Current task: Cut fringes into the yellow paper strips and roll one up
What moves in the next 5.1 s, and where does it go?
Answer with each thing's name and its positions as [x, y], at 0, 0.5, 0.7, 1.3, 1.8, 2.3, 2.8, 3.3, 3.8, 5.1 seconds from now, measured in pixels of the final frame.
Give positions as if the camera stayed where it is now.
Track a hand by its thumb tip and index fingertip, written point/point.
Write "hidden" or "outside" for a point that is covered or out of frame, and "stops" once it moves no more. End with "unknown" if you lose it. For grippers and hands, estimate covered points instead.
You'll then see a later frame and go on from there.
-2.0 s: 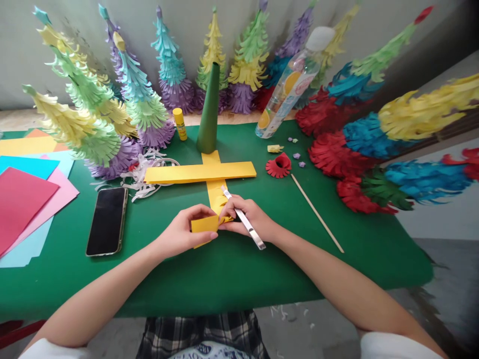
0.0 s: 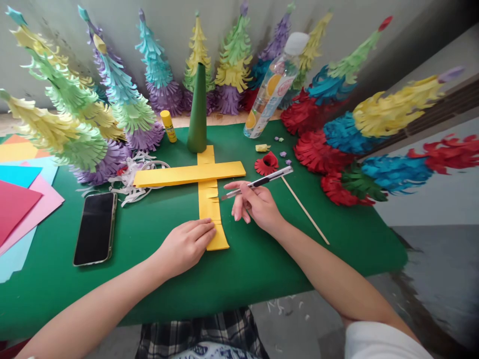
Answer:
silver craft knife: [258, 182] [259, 186] [258, 195] [247, 211] [246, 212] [249, 215] [254, 213] [259, 211] [258, 206] [257, 207]
left hand: [207, 238]/[218, 231] [208, 240]/[221, 230] [214, 242]/[221, 231] [216, 247]/[218, 237] [216, 247]/[218, 236] [216, 246]/[218, 236] [216, 245]/[217, 237] [217, 246]/[218, 236] [212, 248]/[221, 236] [212, 248]/[217, 240]
right hand: [240, 182]/[223, 190] [241, 185]/[225, 190] [238, 192]/[227, 194] [221, 220]/[222, 221] [223, 221]/[222, 222] [226, 222]/[224, 223] [230, 220]/[230, 222] [236, 218]/[238, 221] [233, 217]/[232, 216] [229, 218]/[230, 216]

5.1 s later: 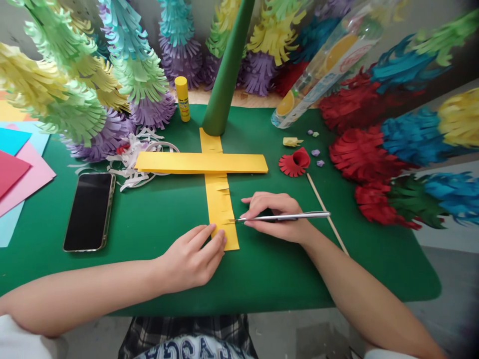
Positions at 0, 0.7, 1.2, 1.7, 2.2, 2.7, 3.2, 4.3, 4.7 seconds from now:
silver craft knife: [283, 216] [267, 224] [270, 228] [281, 227] [286, 226] [290, 223] [283, 220] [270, 227] [268, 228]
right hand: [245, 222]/[246, 221] [236, 230]/[235, 230] [240, 229]/[238, 234] [248, 228]/[248, 233] [252, 227]/[254, 232] [254, 226]/[257, 232] [249, 226]/[250, 228] [239, 232]/[237, 233] [238, 234]/[236, 234]

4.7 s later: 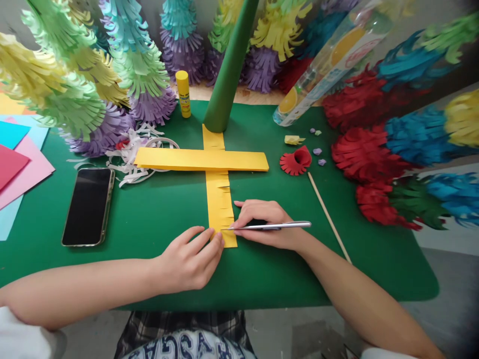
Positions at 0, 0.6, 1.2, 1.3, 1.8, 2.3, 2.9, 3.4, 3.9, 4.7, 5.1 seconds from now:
silver craft knife: [267, 226] [270, 233] [276, 232] [278, 232] [284, 230] [289, 230] [283, 224] [285, 223] [271, 232] [274, 242] [280, 238]
right hand: [237, 231]/[235, 231] [239, 233]/[238, 236] [243, 231]/[243, 236] [245, 231]/[244, 236] [250, 230]/[252, 235] [254, 230]/[257, 236] [248, 229]/[247, 229] [245, 228]/[248, 228] [238, 237]/[238, 237] [241, 238]/[239, 243] [247, 236]/[248, 243]

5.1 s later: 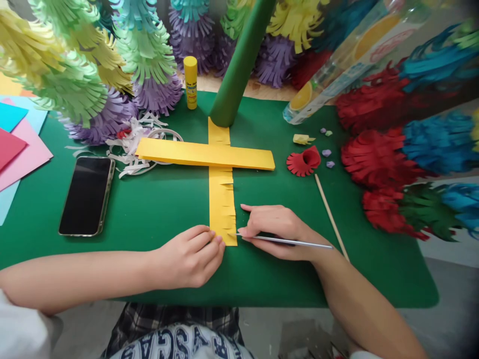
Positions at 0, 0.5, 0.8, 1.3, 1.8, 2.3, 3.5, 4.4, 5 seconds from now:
silver craft knife: [284, 240] [293, 241] [299, 238] [287, 232] [287, 231] [294, 226] [279, 247] [289, 240] [291, 233]
right hand: [249, 236]/[250, 243] [256, 237]/[257, 244] [258, 235]/[260, 242] [250, 234]/[250, 236] [246, 233]/[248, 233] [251, 226]/[254, 227] [242, 244]/[242, 248] [253, 240]/[257, 246] [254, 239]/[260, 241]

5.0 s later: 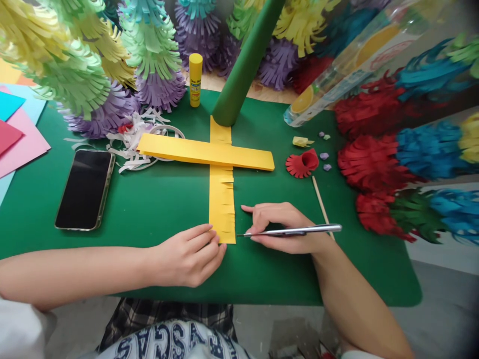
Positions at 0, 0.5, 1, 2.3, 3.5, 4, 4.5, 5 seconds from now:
silver craft knife: [290, 231] [281, 233] [286, 235] [281, 247] [286, 238] [276, 239] [279, 238] [274, 239]
left hand: [217, 257]/[225, 248] [218, 261]/[227, 252] [219, 260]/[226, 252] [217, 258]/[217, 253] [216, 265]/[228, 255] stops
right hand: [253, 236]/[258, 239] [247, 236]/[248, 240] [248, 239]/[252, 242] [247, 245]/[247, 252] [250, 239]/[254, 245] [243, 241]/[242, 244] [243, 243]/[246, 244] [238, 243]/[238, 243]

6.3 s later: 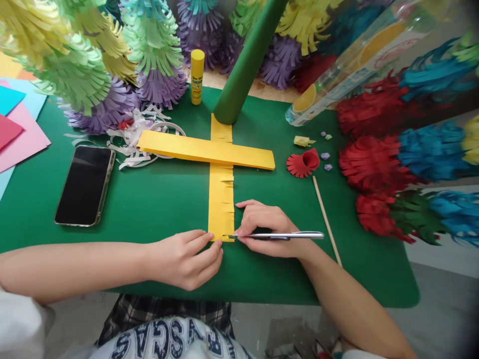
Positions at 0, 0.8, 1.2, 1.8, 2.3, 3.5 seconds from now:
silver craft knife: [276, 235] [273, 232] [284, 211] [290, 194] [293, 191] [252, 269]
left hand: [214, 264]/[220, 254] [214, 264]/[220, 254] [215, 261]/[221, 252] [212, 260]/[232, 247] [213, 261]/[235, 248] [210, 259]/[227, 247]
right hand: [240, 236]/[242, 241] [236, 235]/[239, 235] [247, 210]/[252, 208] [254, 187]/[259, 185] [258, 184]/[262, 182] [257, 253]/[235, 237]

